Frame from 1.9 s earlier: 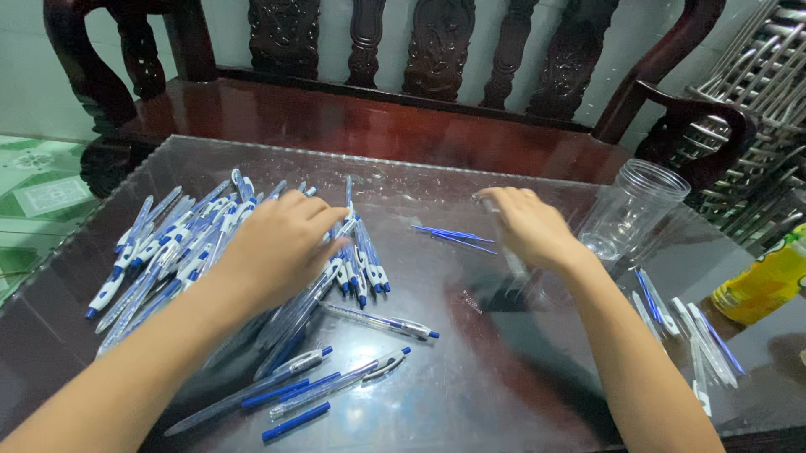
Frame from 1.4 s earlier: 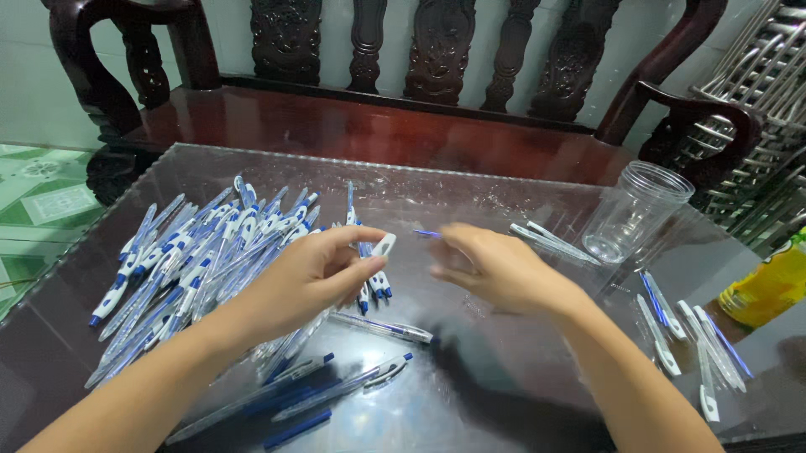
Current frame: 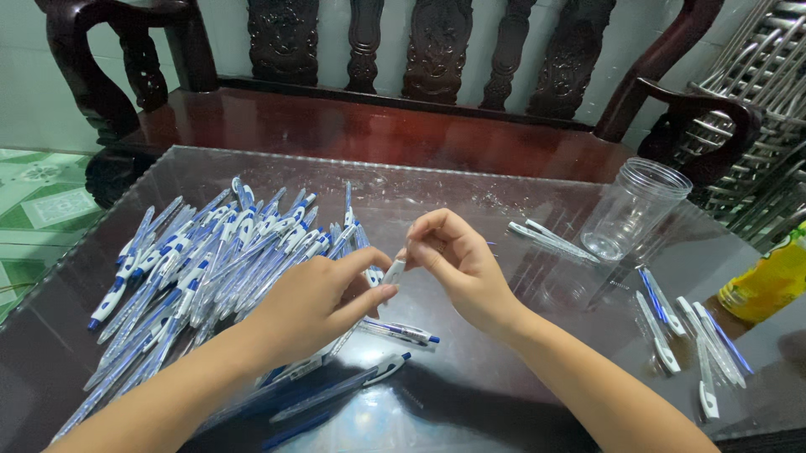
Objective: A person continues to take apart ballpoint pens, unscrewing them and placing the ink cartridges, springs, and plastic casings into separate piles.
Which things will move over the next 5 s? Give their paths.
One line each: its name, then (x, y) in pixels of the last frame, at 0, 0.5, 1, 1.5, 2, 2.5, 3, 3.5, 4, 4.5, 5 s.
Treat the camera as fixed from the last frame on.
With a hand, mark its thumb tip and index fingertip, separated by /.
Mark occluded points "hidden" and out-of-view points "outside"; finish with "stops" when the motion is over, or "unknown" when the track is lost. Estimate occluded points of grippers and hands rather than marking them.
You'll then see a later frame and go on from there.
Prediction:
clear pen barrel with white grip: (385, 284) (358, 249) (363, 260) (369, 262) (376, 262) (373, 271) (376, 268) (379, 259) (313, 250) hidden hidden
thin blue ink refill: (460, 243) (460, 243) (460, 243) (443, 239) (463, 195) (448, 219) (446, 219) (424, 239) (365, 220) (354, 211) (354, 210)
left hand: (386, 295)/(393, 275) (365, 255)/(356, 242) (361, 270)/(366, 250) (364, 272)/(368, 254) (368, 276)/(379, 254) (374, 280)/(389, 259) (373, 277)/(389, 257) (377, 262)/(395, 252) (350, 235)/(362, 236) (340, 219)/(336, 216) (342, 220)/(336, 215)
right hand: (414, 242)/(408, 236) (403, 448)/(402, 414) (452, 342)/(450, 330) (464, 246)/(459, 241) (457, 208)/(453, 206) (457, 209)/(449, 208) (459, 207)/(454, 205) (408, 250)/(405, 249) (366, 298)/(387, 208) (296, 355)/(291, 356) (303, 343)/(296, 340)

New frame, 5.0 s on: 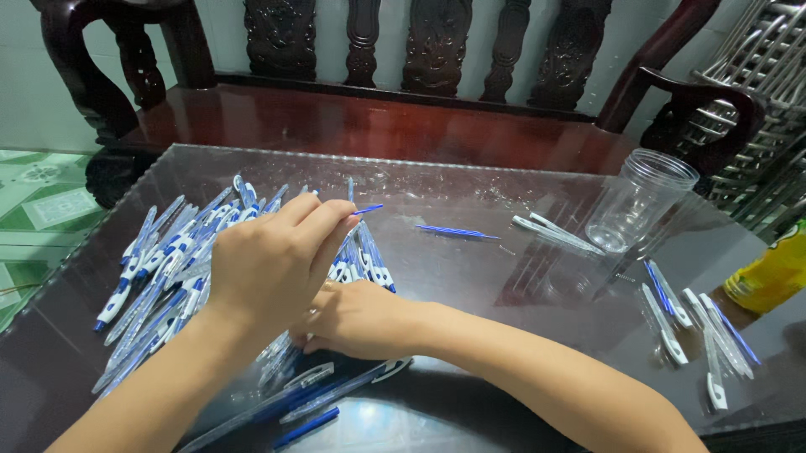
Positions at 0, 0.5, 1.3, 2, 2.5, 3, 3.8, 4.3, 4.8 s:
clear pen barrel with white grip: hidden hidden hidden hidden hidden (380, 301) (393, 306) (400, 307) hidden
thin blue ink refill: (365, 210) (404, 253) (409, 268) (407, 267) hidden hidden hidden hidden hidden
blue plastic pen plunger tube: hidden (446, 248) (428, 265) (430, 264) (421, 263) (423, 289) hidden hidden hidden
left hand: (351, 220)/(345, 215) (387, 261)/(375, 268) (390, 276)/(383, 276) (390, 276)/(378, 278) (390, 273)/(381, 275) (396, 306)/(401, 276) (404, 330)/(405, 287) (397, 331)/(402, 296) (266, 248)/(329, 216)
right hand: (313, 344)/(306, 341) (465, 244)/(437, 251) (442, 267)/(420, 271) (453, 262)/(428, 256) (456, 265)/(435, 252) (439, 293)/(429, 275) (417, 304)/(419, 323) (413, 293)/(425, 335) (517, 230)/(514, 215)

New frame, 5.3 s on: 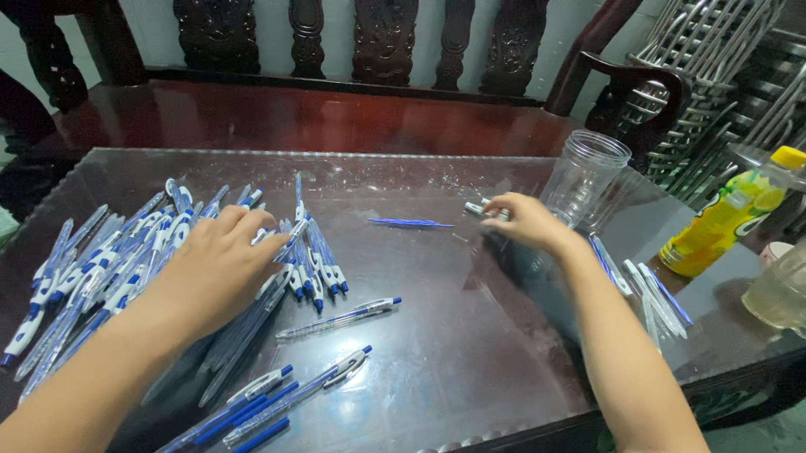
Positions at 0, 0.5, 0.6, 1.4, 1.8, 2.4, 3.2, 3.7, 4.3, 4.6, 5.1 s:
clear pen barrel with white grip: (484, 214) (480, 224) (477, 224) (266, 261) (289, 263) (306, 265) (302, 260) (322, 267) (333, 285) (337, 293) (341, 296)
thin blue ink refill: (411, 221) (411, 221) (411, 221) (411, 221) (411, 221) (411, 221) (411, 221) (411, 221) (411, 221) (407, 229) (403, 196)
left hand: (273, 267)/(280, 249) (291, 278)/(294, 263) (292, 277)/(296, 262) (313, 255)/(312, 290) (332, 264)/(328, 288) (345, 274)/(348, 261) (340, 265)/(348, 258) (340, 271)/(350, 268) (345, 284)/(354, 283) (348, 290)/(358, 291) (351, 292)/(349, 297)
right hand: (486, 225)/(484, 213) (482, 227)/(485, 216) (482, 225)/(482, 217) (446, 229)/(456, 219) (466, 228)/(453, 229) (379, 226)/(368, 221) (384, 219)/(363, 192) (427, 229)/(423, 235) (433, 228)/(421, 212) (443, 233)/(436, 233) (440, 208)/(425, 205)

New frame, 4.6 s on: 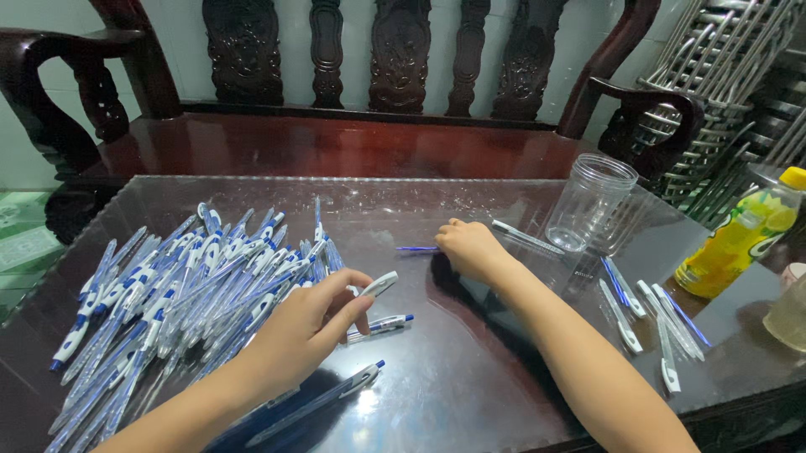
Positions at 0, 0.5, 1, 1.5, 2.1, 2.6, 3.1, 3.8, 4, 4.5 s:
clear pen barrel with white grip: (365, 293) (365, 296) (360, 286) (362, 293) (343, 280) (295, 271) (312, 274) (320, 275) stops
thin blue ink refill: (422, 248) (420, 215) (441, 205) (433, 247) (377, 250) (331, 226) (353, 242) (370, 247) stops
blue plastic pen plunger tube: hidden hidden hidden hidden hidden outside (315, 420) (395, 246) stops
left hand: (368, 303)/(377, 304) (371, 305)/(369, 310) (365, 297)/(365, 298) (367, 291)/(375, 302) (360, 279)/(368, 277) (328, 245)/(326, 258) (342, 263)/(341, 273) (346, 274)/(348, 267) stops
right hand: (457, 253)/(450, 252) (453, 228)/(439, 226) (413, 229)/(412, 225) (397, 257)/(372, 278) (362, 285)/(354, 231) (309, 439)/(287, 445) (339, 413)/(344, 405) (408, 248)/(405, 252) stops

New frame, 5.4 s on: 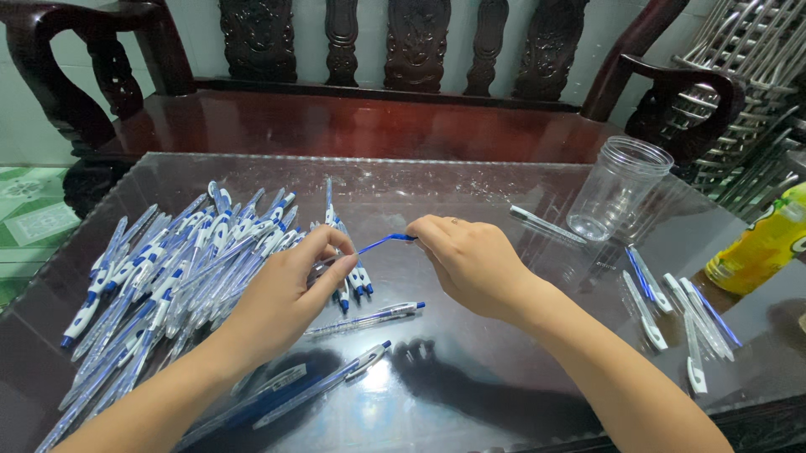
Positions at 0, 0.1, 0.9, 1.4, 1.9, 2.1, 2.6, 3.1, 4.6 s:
clear pen barrel with white grip: (324, 267) (323, 268) (329, 261) (339, 270) (370, 292) (370, 291) (371, 287) hidden hidden
clear pen barrel with white grip: (548, 224) (548, 224) (548, 224) (548, 224) (548, 224) (548, 224) (548, 224) hidden (344, 276)
blue plastic pen plunger tube: (403, 237) (403, 237) (404, 236) (377, 261) hidden hidden hidden hidden hidden
left hand: (352, 265)/(355, 258) (350, 268)/(355, 262) (345, 263)/(357, 253) (355, 277)/(365, 239) (365, 309)/(395, 248) (367, 310)/(386, 237) (366, 304)/(386, 233) (227, 257)/(283, 202) (359, 274)/(337, 303)
right hand: (427, 240)/(418, 248) (428, 240)/(418, 247) (423, 240)/(408, 215) (405, 256)/(388, 254) (391, 296)/(390, 284) (389, 294)/(396, 290) (386, 265)/(412, 309) (497, 191)/(505, 199) (599, 266)/(616, 264)

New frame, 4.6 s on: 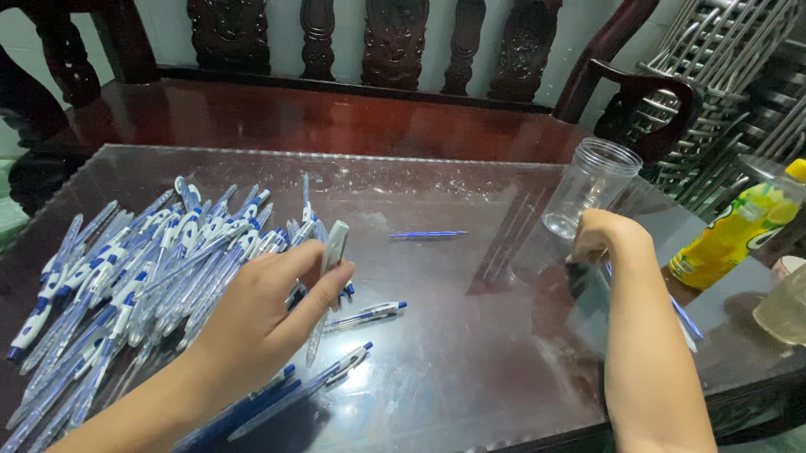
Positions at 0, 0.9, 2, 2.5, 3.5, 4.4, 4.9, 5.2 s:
clear pen barrel with white grip: (327, 277) (347, 290) (344, 272) (344, 275) (343, 282) (285, 243) (290, 255) (296, 256)
thin blue ink refill: (428, 234) hidden (412, 240) (410, 226) (413, 243) (338, 199) (353, 215) (361, 227)
blue plastic pen plunger tube: (270, 401) (270, 401) (270, 401) (270, 401) (270, 401) (270, 401) (270, 401) (312, 361)
assembled blue and white pen: (305, 389) (305, 389) (305, 389) (305, 389) (305, 389) (302, 393) (344, 329) hidden
left hand: (346, 275)/(323, 304) (357, 291)/(366, 260) (353, 289)/(358, 256) (354, 290)/(356, 260) (351, 296)/(371, 294) (316, 233)/(318, 246) (326, 244)/(327, 259) (332, 251)/(331, 264)
right hand: (573, 263)/(588, 261) (392, 254)/(387, 256) (448, 241)/(438, 237) (437, 225)/(436, 229) (378, 267)/(375, 264) (310, 388)/(310, 385) (354, 327)/(341, 322) (330, 351)/(341, 343)

